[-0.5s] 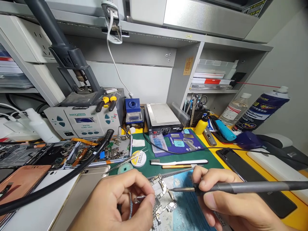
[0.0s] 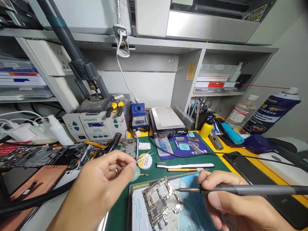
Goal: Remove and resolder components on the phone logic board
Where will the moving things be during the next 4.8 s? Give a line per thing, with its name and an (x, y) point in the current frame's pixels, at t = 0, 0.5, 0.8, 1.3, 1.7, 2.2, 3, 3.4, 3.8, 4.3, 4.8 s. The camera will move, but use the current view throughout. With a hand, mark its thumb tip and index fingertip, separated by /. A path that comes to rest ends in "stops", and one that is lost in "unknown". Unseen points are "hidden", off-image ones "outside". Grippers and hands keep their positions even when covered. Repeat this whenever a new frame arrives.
grey soldering iron: (246, 190) (247, 190) (241, 191) (248, 194) (247, 195) (248, 197) (250, 198) (249, 198) (250, 198) (251, 199) (249, 197)
thin solder wire: (138, 161) (122, 149) hidden hidden hidden hidden hidden hidden hidden hidden hidden
left hand: (139, 166)/(133, 167) (124, 146)/(121, 148) (129, 146)/(125, 145) (132, 143)/(128, 139) (127, 152)/(125, 145) (130, 153)/(128, 146) (133, 147)/(130, 141) unknown

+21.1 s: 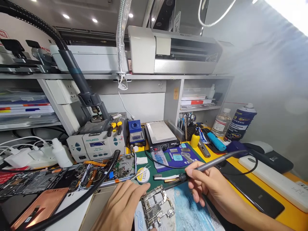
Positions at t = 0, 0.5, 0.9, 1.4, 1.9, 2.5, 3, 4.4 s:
grey soldering iron: (200, 169) (202, 156) (153, 123) (136, 118) (131, 128) stops
left hand: (150, 222)/(151, 187) (138, 205)/(141, 193) (115, 177)/(112, 166) (109, 174)/(105, 162) (109, 177)/(105, 165) (108, 180)/(105, 174) (106, 176)/(103, 180) (112, 179)/(112, 168)
right hand: (185, 168)/(190, 176) (184, 152)/(180, 154) (144, 127)/(145, 126) (129, 122)/(132, 121) (131, 145)/(133, 143) (142, 123)/(143, 122) (137, 127)/(138, 127) (178, 137)/(174, 126)

